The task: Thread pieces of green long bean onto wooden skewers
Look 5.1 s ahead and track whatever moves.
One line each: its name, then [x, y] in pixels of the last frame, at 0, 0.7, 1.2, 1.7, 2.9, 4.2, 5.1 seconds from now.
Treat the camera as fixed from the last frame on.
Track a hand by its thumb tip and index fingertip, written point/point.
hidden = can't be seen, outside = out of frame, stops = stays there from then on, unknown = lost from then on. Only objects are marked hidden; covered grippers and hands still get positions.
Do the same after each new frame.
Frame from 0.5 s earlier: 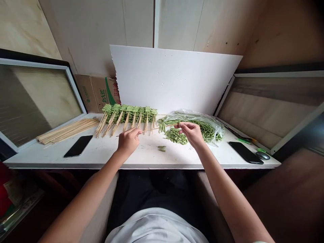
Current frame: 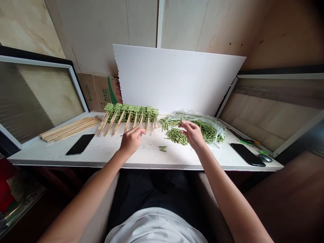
short green bean piece: [181, 122] [177, 126] [175, 127] [173, 128] [166, 131] hidden hidden
short green bean piece: [161, 147] [161, 147] [161, 147] [161, 147] [161, 147] [176, 126] [177, 126]
right hand: [182, 122]/[181, 123] [179, 124]/[177, 126] [176, 124]/[175, 128] [174, 127]/[173, 127] [167, 130]/[166, 133] [177, 126]/[176, 129] [178, 125]/[177, 126]

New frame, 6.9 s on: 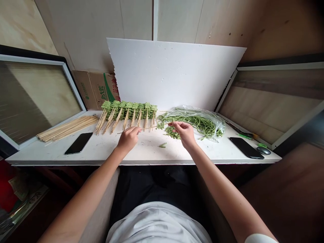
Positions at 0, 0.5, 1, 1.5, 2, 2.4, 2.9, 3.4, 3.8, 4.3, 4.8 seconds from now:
short green bean piece: [172, 123] [165, 128] [162, 125] hidden hidden hidden hidden hidden hidden hidden hidden
short green bean piece: [163, 144] [163, 144] [163, 144] [165, 139] [175, 121] [176, 120] [176, 120] [174, 119] [176, 120] [172, 123] [171, 125]
right hand: [173, 122]/[171, 124] [166, 125]/[166, 129] [164, 127]/[162, 130] [163, 140]/[163, 140] [177, 122]/[175, 122] [178, 120]/[176, 123] [176, 121]/[177, 122] [176, 121]/[175, 121] [176, 121]/[175, 123] [173, 122]/[173, 124] [171, 124]/[172, 126]

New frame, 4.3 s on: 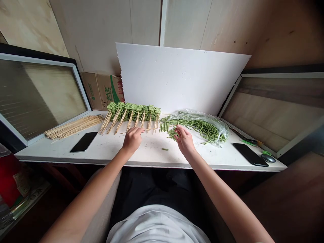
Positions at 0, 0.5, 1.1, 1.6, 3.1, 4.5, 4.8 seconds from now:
short green bean piece: [177, 126] [175, 129] [174, 128] [174, 130] [166, 126] hidden hidden
short green bean piece: [165, 149] [165, 149] [165, 149] [165, 149] [165, 149] [179, 125] [179, 125]
right hand: [177, 126]/[177, 127] [176, 127]/[175, 129] [175, 128]/[175, 129] [176, 127]/[175, 131] [164, 150]/[167, 148] [180, 125]/[179, 125] [180, 125]/[179, 125]

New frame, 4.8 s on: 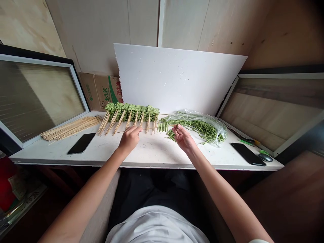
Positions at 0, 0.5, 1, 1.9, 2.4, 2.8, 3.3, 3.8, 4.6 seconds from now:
short green bean piece: [177, 126] [176, 127] [174, 128] [172, 128] [171, 130] [173, 127] hidden hidden hidden
left hand: [134, 132]/[143, 132] [133, 134]/[143, 133] [133, 134]/[142, 133] [133, 134]/[142, 134] [132, 133]/[142, 131] [135, 134]/[144, 133] [142, 132]/[144, 136] [132, 131]/[140, 133] [132, 130]/[140, 131]
right hand: [178, 126]/[178, 126] [177, 126]/[176, 127] [175, 128]/[174, 128] [173, 129]/[173, 129] [173, 128]/[171, 131] [176, 126]/[175, 126] [175, 128]/[175, 126] [174, 126]/[173, 127] [169, 130]/[169, 130]

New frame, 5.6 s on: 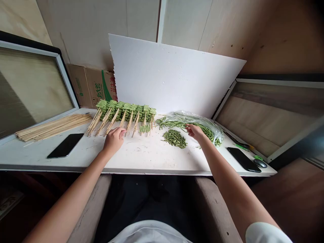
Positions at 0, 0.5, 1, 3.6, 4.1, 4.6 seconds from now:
clear plastic bag of long beans: [202, 128] [197, 124] [195, 123] hidden [192, 126] [193, 125]
left hand: [121, 133]/[126, 132] [125, 133]/[130, 132] [122, 134]/[130, 131] [128, 134]/[128, 136] [130, 134]/[129, 136] [131, 134]/[131, 137]
right hand: [187, 125]/[186, 125] [191, 121]/[192, 117] [199, 119]/[196, 112] unknown

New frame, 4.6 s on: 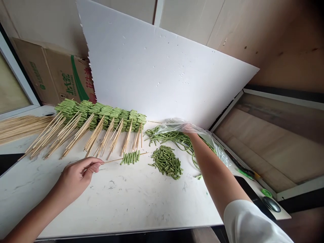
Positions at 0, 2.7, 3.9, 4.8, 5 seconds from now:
wooden skewer with bean pieces: [114, 160] [109, 161] [48, 212] stops
clear plastic bag of long beans: [189, 140] [196, 144] stops
whole green long bean: hidden [182, 135] [206, 72] [111, 217] [131, 200]
left hand: [98, 163]/[100, 165] [95, 163]/[98, 164] [68, 163]/[75, 162] outside/[26, 197] [28, 197]/[49, 191]
right hand: [181, 127]/[180, 129] [184, 136]/[182, 137] [254, 18]/[261, 25] unknown

